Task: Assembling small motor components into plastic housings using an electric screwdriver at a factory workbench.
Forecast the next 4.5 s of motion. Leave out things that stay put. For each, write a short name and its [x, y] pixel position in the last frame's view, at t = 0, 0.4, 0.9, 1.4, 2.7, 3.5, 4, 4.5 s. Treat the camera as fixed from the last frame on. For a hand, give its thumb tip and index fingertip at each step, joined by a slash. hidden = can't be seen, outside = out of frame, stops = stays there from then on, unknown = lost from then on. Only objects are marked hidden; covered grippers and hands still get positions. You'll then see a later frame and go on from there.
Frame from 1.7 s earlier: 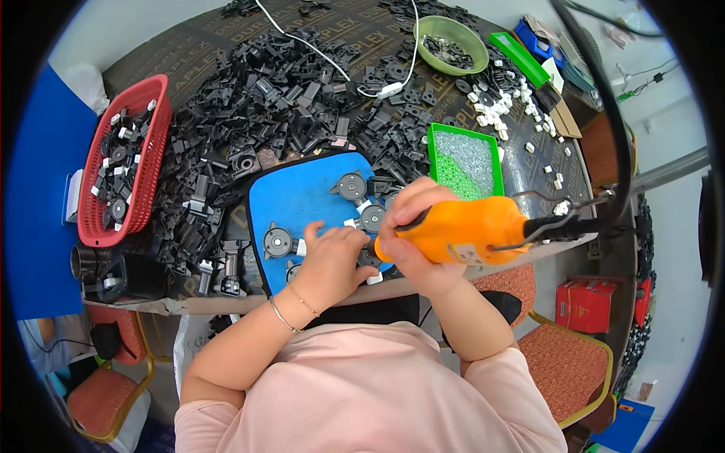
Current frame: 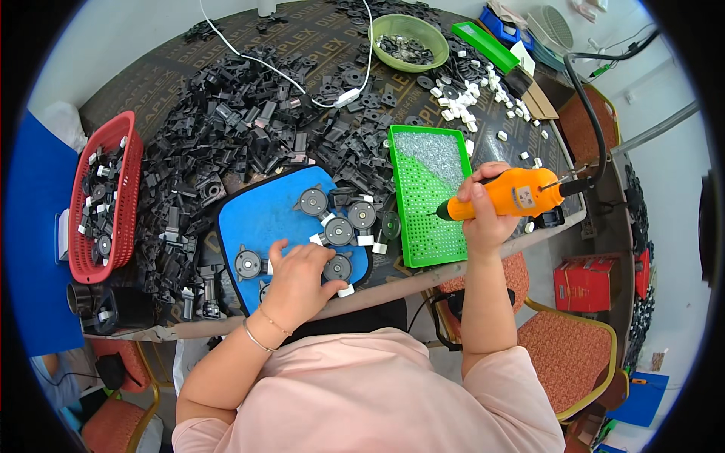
orange electric screwdriver: [510, 194] [509, 196] [507, 191] [441, 265] [539, 211] [530, 223] [532, 229] [540, 228]
black round motor housing with white cap: [336, 268] [336, 269] [336, 269] [343, 267] [272, 224] stops
left hand: [340, 287]/[331, 259] [341, 287]/[331, 260] [341, 286]/[332, 258] [345, 284]/[335, 260] [291, 205]/[259, 146] unknown
right hand: [471, 185]/[484, 172] [473, 186]/[486, 173] [470, 184]/[487, 173] [360, 287]/[378, 253] [529, 207]/[534, 181] [512, 219]/[521, 194] [511, 224]/[519, 198] [528, 223]/[537, 198]

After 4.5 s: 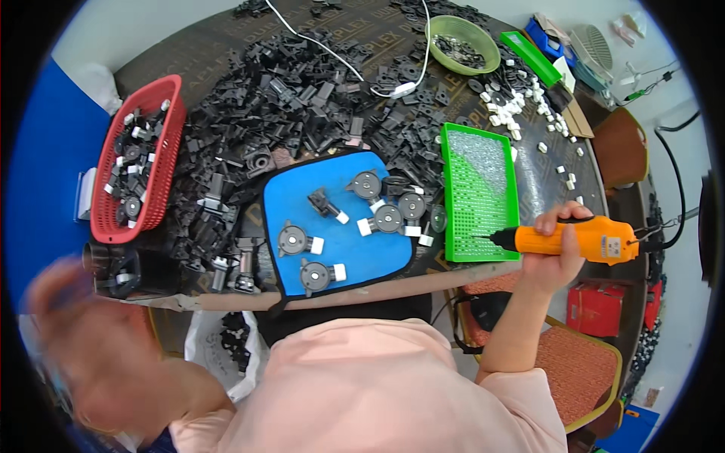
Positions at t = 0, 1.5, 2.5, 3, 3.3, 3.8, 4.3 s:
orange electric screwdriver: [578, 239] [579, 243] [472, 226] [561, 225] [556, 225] [534, 243] [477, 230]
black round motor housing with white cap: [294, 239] [386, 257] [384, 259] [390, 250] stops
right hand: [568, 233]/[577, 212] [553, 224]/[566, 213] [399, 244]/[417, 219] [528, 214]/[543, 201] [524, 214]/[538, 202] [477, 241]/[495, 216] [400, 239]/[415, 216]

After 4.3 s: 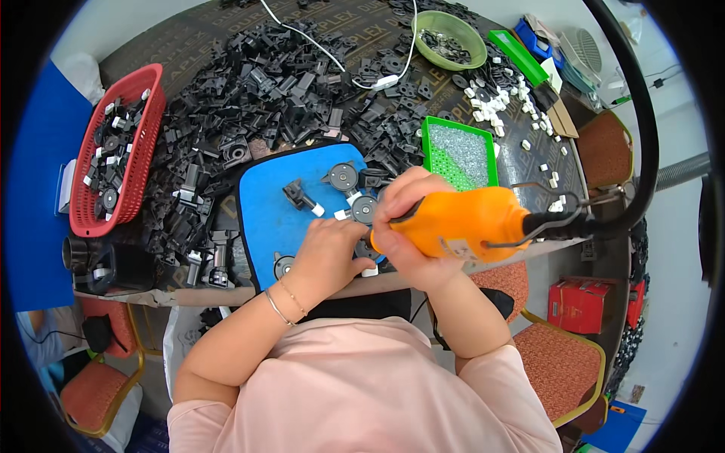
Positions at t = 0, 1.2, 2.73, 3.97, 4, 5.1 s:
orange electric screwdriver: [455, 224] [542, 218] [461, 243] [515, 256] [516, 257] [484, 252]
right hand: [372, 233]/[388, 209] [509, 205]/[525, 195] [379, 252]/[399, 233] [454, 263]/[477, 230] [455, 264]/[479, 230] [405, 250]/[426, 228]

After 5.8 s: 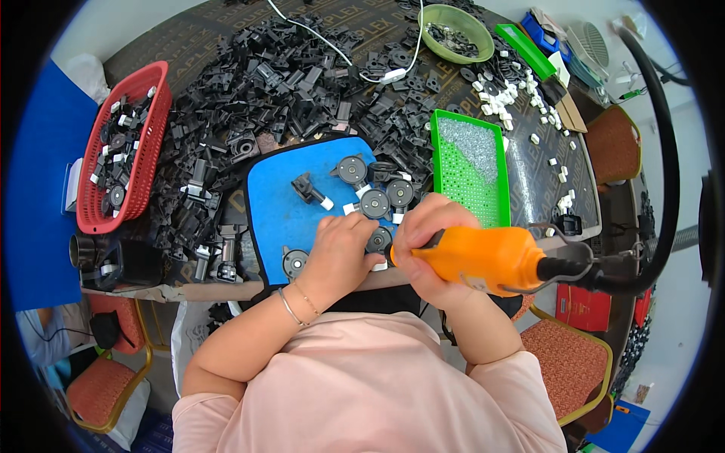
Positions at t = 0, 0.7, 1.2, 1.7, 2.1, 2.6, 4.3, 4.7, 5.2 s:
orange electric screwdriver: [473, 258] [557, 214] [566, 227] [558, 227] [552, 225] [566, 230] [557, 199] [547, 204] [549, 198]
black round motor housing with white cap: [378, 241] [342, 183] [314, 170] stops
black round motor housing with white cap: [296, 263] [296, 263] [308, 264] [369, 268] [379, 261] [369, 243] [362, 245] stops
left hand: [376, 261]/[376, 229] [348, 222]/[337, 173] [332, 281]/[298, 223] [352, 275]/[373, 213] [357, 270]/[403, 214] [361, 279]/[368, 205] [363, 261]/[359, 228] stops
right hand: [395, 260]/[413, 237] [540, 213]/[547, 186] [554, 216]/[563, 199] [529, 211]/[546, 199] [521, 208]/[538, 198] [537, 213]/[553, 200] [509, 188]/[524, 165] [516, 186]/[534, 179] [518, 183]/[534, 175]

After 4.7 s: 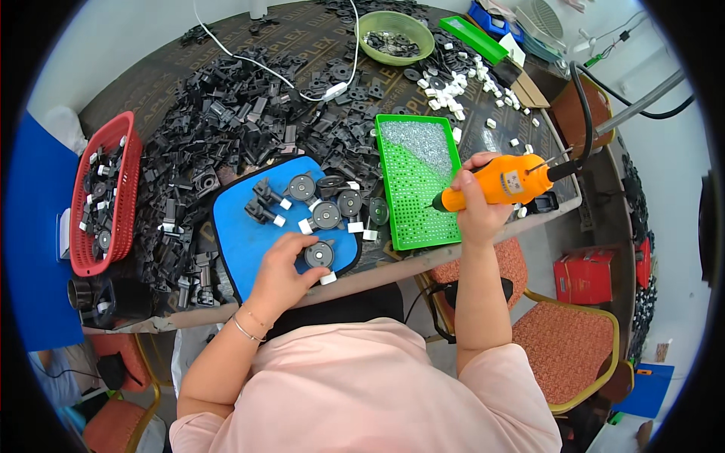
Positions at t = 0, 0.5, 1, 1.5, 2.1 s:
orange electric screwdriver: [498, 183] [499, 177] [384, 215] [356, 225] [496, 193]
right hand: [462, 172]/[480, 161] [463, 169]/[478, 157] [314, 234]/[326, 209] [293, 247]/[298, 228] [456, 205]/[465, 178]

